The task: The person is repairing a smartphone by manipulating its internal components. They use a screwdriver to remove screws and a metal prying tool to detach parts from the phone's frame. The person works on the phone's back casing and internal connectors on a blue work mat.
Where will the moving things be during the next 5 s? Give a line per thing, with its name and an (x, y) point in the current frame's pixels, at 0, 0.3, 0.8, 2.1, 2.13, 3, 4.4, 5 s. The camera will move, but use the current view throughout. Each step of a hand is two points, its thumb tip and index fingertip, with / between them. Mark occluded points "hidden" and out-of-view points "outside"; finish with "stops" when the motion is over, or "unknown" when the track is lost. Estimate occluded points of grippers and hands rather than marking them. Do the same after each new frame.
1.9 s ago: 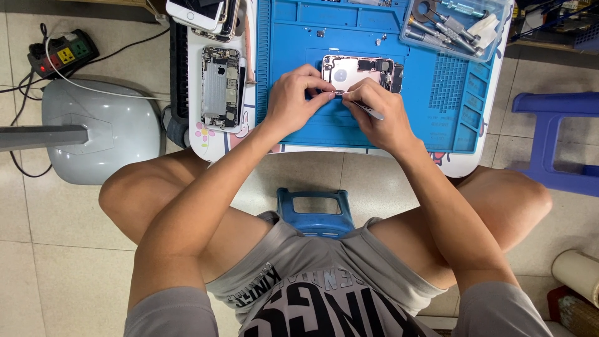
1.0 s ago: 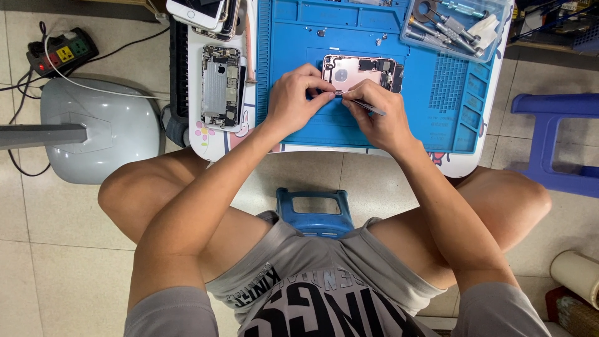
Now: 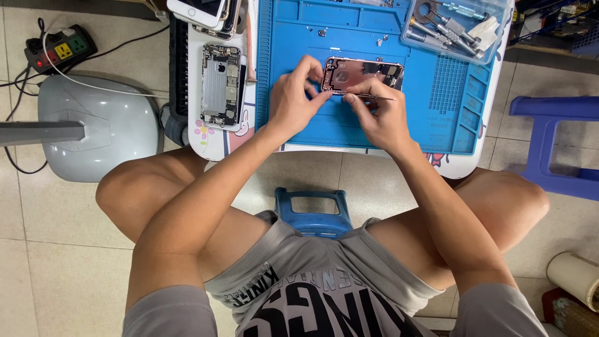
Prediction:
metal tweezers: (373, 97) (367, 94) (365, 95) (361, 94) (361, 94) (357, 98) stops
left hand: (333, 94)/(318, 79) (330, 93)/(330, 70) (322, 94)/(331, 81) (325, 94)/(331, 79) (324, 95)/(331, 79) (321, 94)/(329, 79) (328, 93)/(331, 78) (328, 94)/(330, 78)
right hand: (347, 95)/(349, 94) (346, 93)/(344, 96) (346, 91)/(344, 90) (344, 92)/(343, 90) (344, 92)/(343, 90) (340, 92)/(340, 91) (335, 93)/(337, 92) (341, 95)/(340, 92)

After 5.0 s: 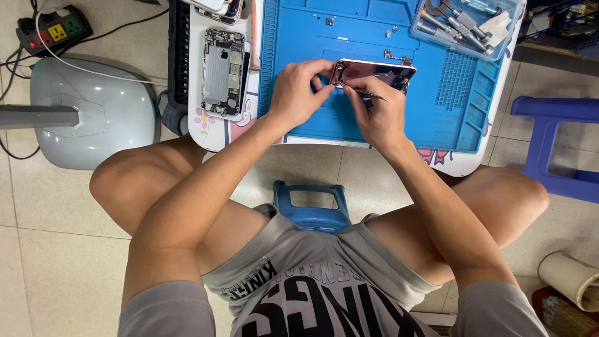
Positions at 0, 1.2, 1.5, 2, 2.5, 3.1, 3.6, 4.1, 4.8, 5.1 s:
metal tweezers: (363, 93) (360, 99) (360, 98) (360, 95) (360, 95) (435, 98) (450, 88) (432, 91) stops
gray precision screwdriver: (468, 22) (468, 22) (468, 22) (468, 22) (468, 22) (468, 22) (468, 22) (468, 22) (484, 7) (493, 3)
right hand: (348, 87)/(348, 85) (345, 92)/(345, 89) (346, 92)/(344, 88) (344, 91)/(346, 88) (344, 91)/(345, 87) (407, 77)/(409, 77) (438, 98)/(442, 82) (445, 82)/(447, 74) (502, 13)/(510, 8) outside

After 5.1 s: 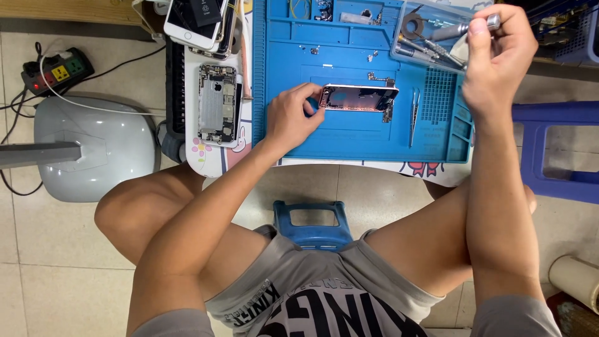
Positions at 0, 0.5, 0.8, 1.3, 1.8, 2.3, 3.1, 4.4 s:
rose gold phone back casing: (358, 98) (342, 99) (341, 100) (340, 99) (339, 99) (338, 99) (336, 100) (327, 102)
gray precision screwdriver: (459, 30) (348, 84) (347, 83) (347, 82) (347, 81) (346, 80) (341, 78) hidden
right hand: (479, 17)/(476, 22) (338, 82)/(349, 86) (338, 81)/(348, 83) (337, 80)/(347, 83) (337, 80)/(347, 83) (337, 79)/(348, 82) (333, 77)/(343, 80) (321, 76)/(326, 75)

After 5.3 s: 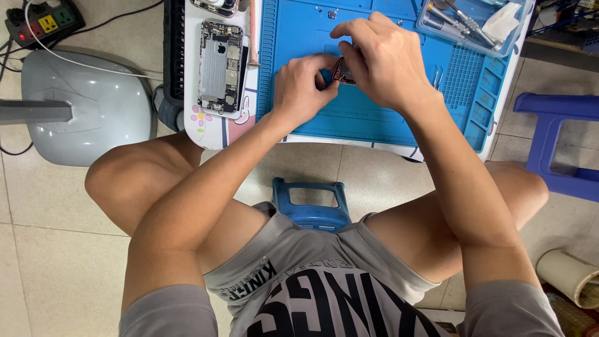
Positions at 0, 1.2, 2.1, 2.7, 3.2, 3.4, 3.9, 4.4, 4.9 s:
rose gold phone back casing: (348, 73) (381, 72) (405, 76) (408, 70) (407, 66) (408, 63) stops
left hand: (336, 81)/(338, 74) (341, 71)/(344, 66) (389, 64)/(401, 62) (399, 64)/(403, 48) (382, 58)/(401, 61) (382, 57)/(402, 64) (376, 55)/(378, 72) (369, 58)/(360, 83) (373, 58)/(377, 76)
right hand: (347, 43)/(341, 37) (494, 33)/(483, 35) (387, 104)/(393, 73) (383, 101)/(398, 60) (385, 96)/(404, 69) (386, 92)/(400, 75) (379, 89)/(419, 54) (385, 75)/(439, 40) (393, 73)/(446, 39)

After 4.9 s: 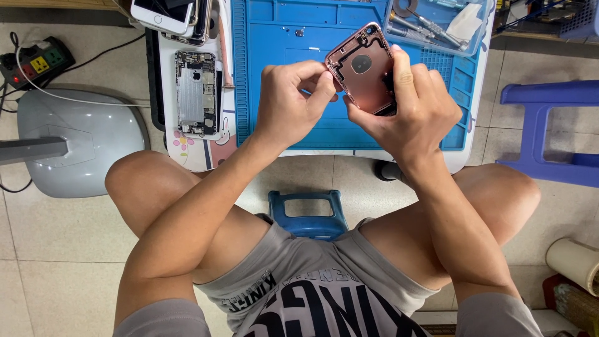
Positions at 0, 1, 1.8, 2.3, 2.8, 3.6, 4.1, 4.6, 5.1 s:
rose gold phone back casing: (363, 72) (365, 66) (361, 67) (364, 69) (353, 82) (362, 70) (362, 78) (356, 77) (334, 98)
left hand: (328, 74)/(337, 90) (340, 72)/(330, 68) (334, 70)/(333, 67) (335, 74)/(338, 66) (329, 69)/(335, 69) (330, 73)/(335, 69) (339, 86)/(333, 77) (339, 83)/(337, 67) (324, 74)/(329, 62)
right hand: (356, 84)/(398, 49) (348, 81)/(396, 47) (351, 79)/(396, 46) (342, 97)/(380, 87) (338, 107)/(342, 69) (350, 84)/(393, 50) (355, 83)/(394, 55) (339, 101)/(376, 55) (318, 121)/(351, 77)

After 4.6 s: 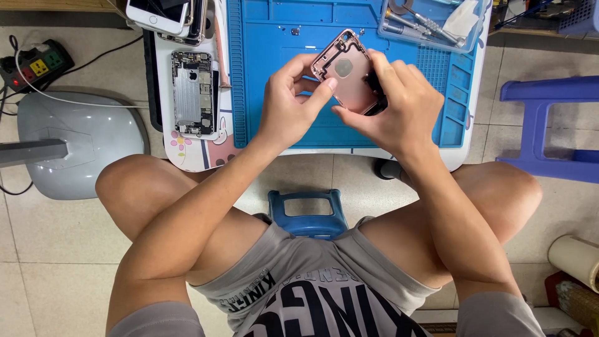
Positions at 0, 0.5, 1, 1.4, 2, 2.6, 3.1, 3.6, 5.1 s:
rose gold phone back casing: (350, 75) (329, 97) (328, 101) (327, 112) (320, 116) (324, 117) (333, 114) (332, 116) (324, 116)
left hand: (334, 81)/(331, 65) (319, 72)/(323, 60) (318, 72)/(323, 61) (323, 80)/(327, 67) (330, 90)/(328, 78) (332, 91)/(331, 76) (332, 81)/(340, 71) (336, 85)/(341, 70) (333, 84)/(335, 74)
right hand: (334, 99)/(371, 53) (313, 120)/(346, 75) (326, 114)/(340, 80) (346, 91)/(340, 89) (339, 96)/(335, 97) (342, 97)/(337, 96) (352, 93)/(348, 91) (344, 88)/(348, 86) (343, 97)/(336, 92)

